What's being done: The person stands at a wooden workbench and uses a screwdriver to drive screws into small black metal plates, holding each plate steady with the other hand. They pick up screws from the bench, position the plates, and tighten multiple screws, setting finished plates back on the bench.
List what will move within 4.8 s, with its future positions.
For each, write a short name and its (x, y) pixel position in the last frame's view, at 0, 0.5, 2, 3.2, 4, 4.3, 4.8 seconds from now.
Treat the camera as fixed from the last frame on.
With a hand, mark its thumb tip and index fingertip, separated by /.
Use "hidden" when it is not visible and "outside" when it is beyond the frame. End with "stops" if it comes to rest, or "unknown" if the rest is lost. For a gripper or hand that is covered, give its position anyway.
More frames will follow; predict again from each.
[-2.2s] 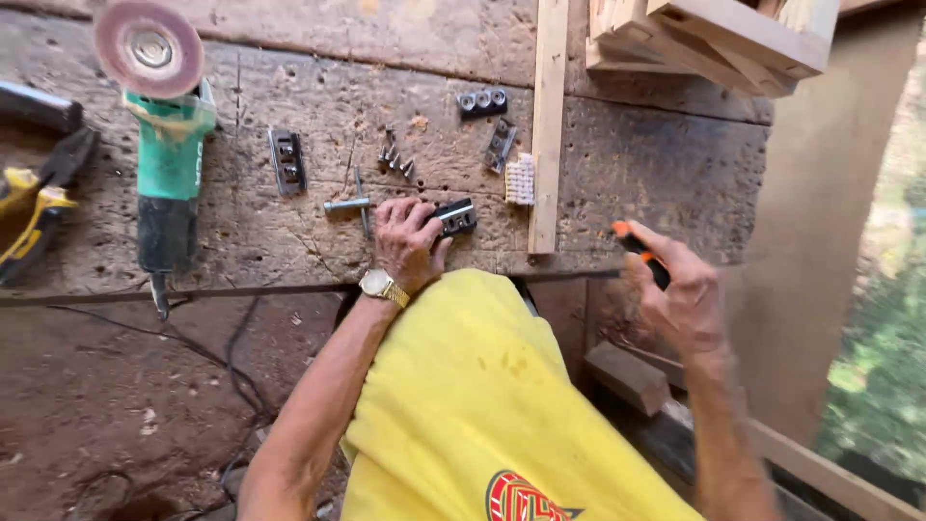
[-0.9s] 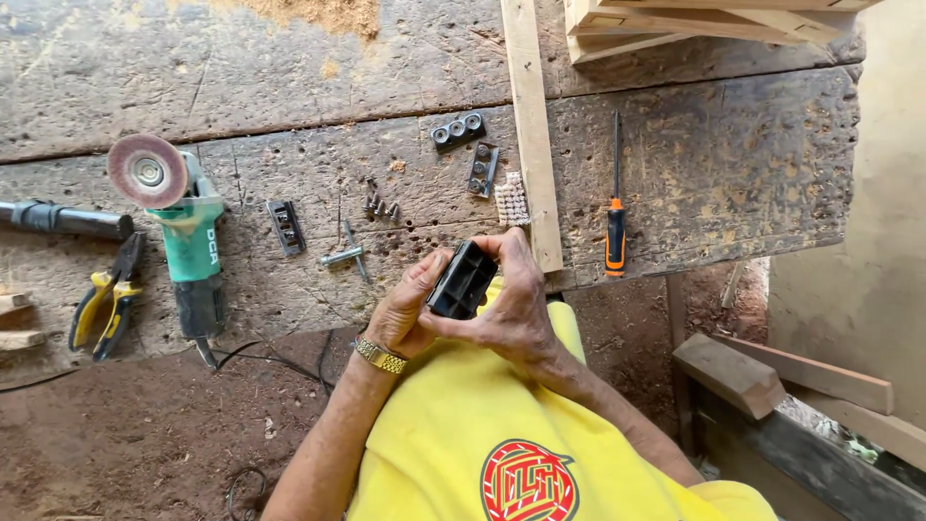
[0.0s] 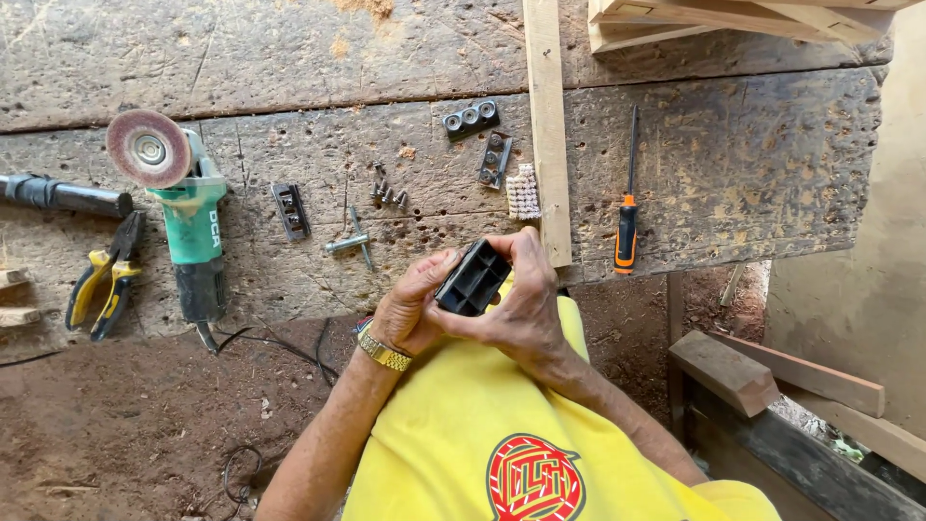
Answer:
orange and black screwdriver: (629, 201) (629, 201) (629, 201) (612, 317) (491, 330) (489, 320) (476, 279)
black block with slotted metal plate: (472, 279) (503, 269) (533, 290) (464, 238) (462, 240) (461, 237) (459, 231)
left hand: (455, 251)/(464, 261) (477, 221)/(502, 248) (532, 349)/(526, 286) (472, 260)/(457, 244) (463, 255)/(451, 258) (459, 253)/(450, 255) (458, 247)/(453, 247)
right hand: (434, 307)/(482, 245) (522, 282)/(541, 237) (556, 287)/(550, 297) (623, 349)/(616, 337) (514, 380)/(517, 348) (515, 370)/(517, 338) (516, 314)/(510, 288)

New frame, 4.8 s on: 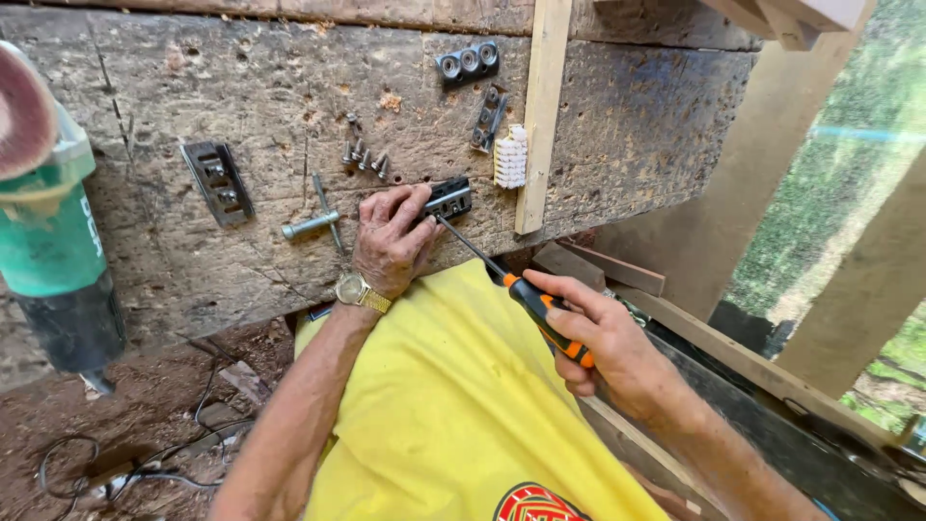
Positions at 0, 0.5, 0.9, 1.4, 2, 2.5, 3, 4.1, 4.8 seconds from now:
orange and black screwdriver: (509, 281) (500, 258) (493, 277) (555, 256) (488, 191) (496, 182) (483, 195) (558, 252) (599, 295)
black block with slotted metal plate: (441, 201) (437, 199) (439, 201) (439, 207) (457, 215) (460, 216) (459, 220) (502, 307) (519, 357)
left hand: (441, 221)/(434, 221) (436, 219)/(429, 219) (434, 223)/(430, 223) (443, 225)/(430, 228) (446, 238)/(444, 234) (453, 240)/(448, 237) (454, 242)/(438, 238) (483, 296)/(485, 286) (512, 321)/(516, 339)
right hand: (559, 319)/(531, 281) (525, 274)/(521, 264) (516, 329)/(508, 288) (596, 288)/(567, 245) (473, 213)/(483, 197) (471, 216)/(483, 196) (466, 227)/(477, 183) (524, 302)/(520, 268) (541, 351)/(551, 325)

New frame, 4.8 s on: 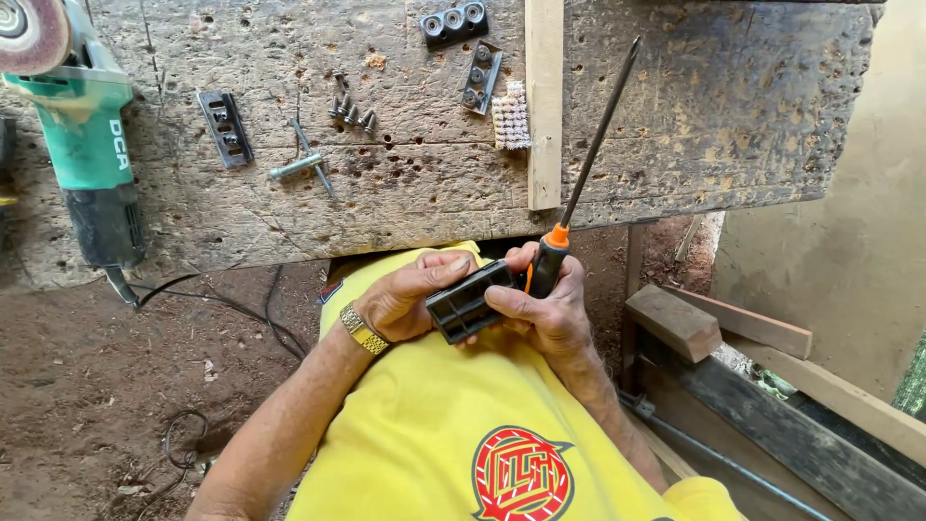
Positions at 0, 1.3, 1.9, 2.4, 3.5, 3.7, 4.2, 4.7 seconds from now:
orange and black screwdriver: (560, 232) (500, 279) (500, 249) (475, 203) (474, 209) (494, 192) (518, 282) (507, 281)
black block with slotted metal plate: (470, 301) (435, 178) (435, 179) (434, 169) (432, 177) stops
left hand: (463, 259)/(474, 286) (444, 190)/(432, 190) (443, 191)/(431, 192) (441, 189)/(434, 188) (438, 196)/(433, 196) (435, 197)/(431, 194) (445, 197)/(433, 198) (447, 194)/(430, 205)
right hand: (492, 293)/(509, 269) (517, 324)/(515, 288) (526, 284)/(514, 253) (493, 218)/(492, 203) (510, 236)/(485, 218) (538, 218)/(503, 177) (518, 325)/(527, 283) (516, 321)/(517, 284)

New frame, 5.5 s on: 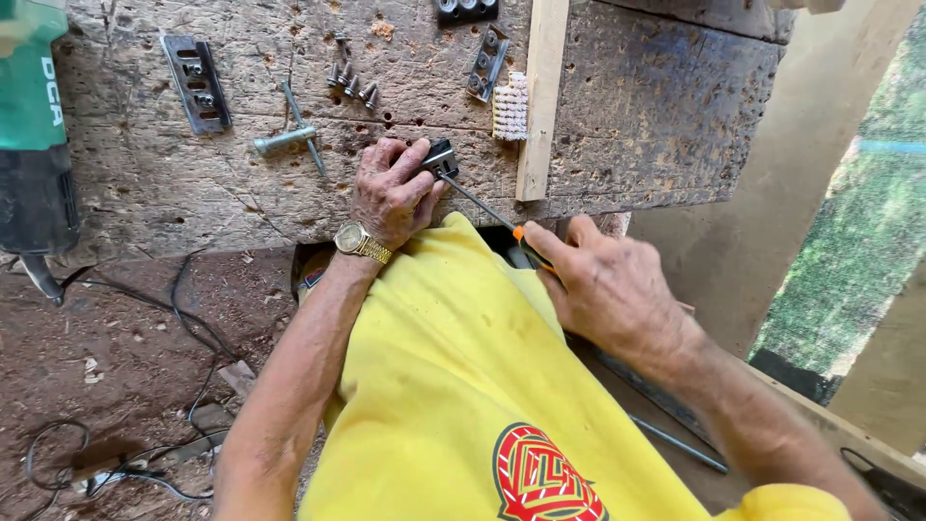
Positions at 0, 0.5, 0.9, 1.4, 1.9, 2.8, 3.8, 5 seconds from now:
orange and black screwdriver: (518, 233) (505, 183) (489, 180) (492, 175) (484, 175) (512, 252) (500, 238) (470, 197)
left hand: (444, 172)/(422, 184) (446, 174)/(427, 178) (442, 173)/(428, 174) (437, 175)/(423, 176) (429, 165)/(419, 173) (429, 174)/(407, 185) (427, 177)/(412, 187) (413, 177)/(405, 178)
right hand: (548, 268)/(527, 227) (592, 170)/(526, 162) (557, 189)/(524, 169) (549, 183)/(497, 158) (517, 204)/(501, 180) (535, 287)/(522, 262) (538, 267)/(509, 254) (524, 218)/(477, 187)

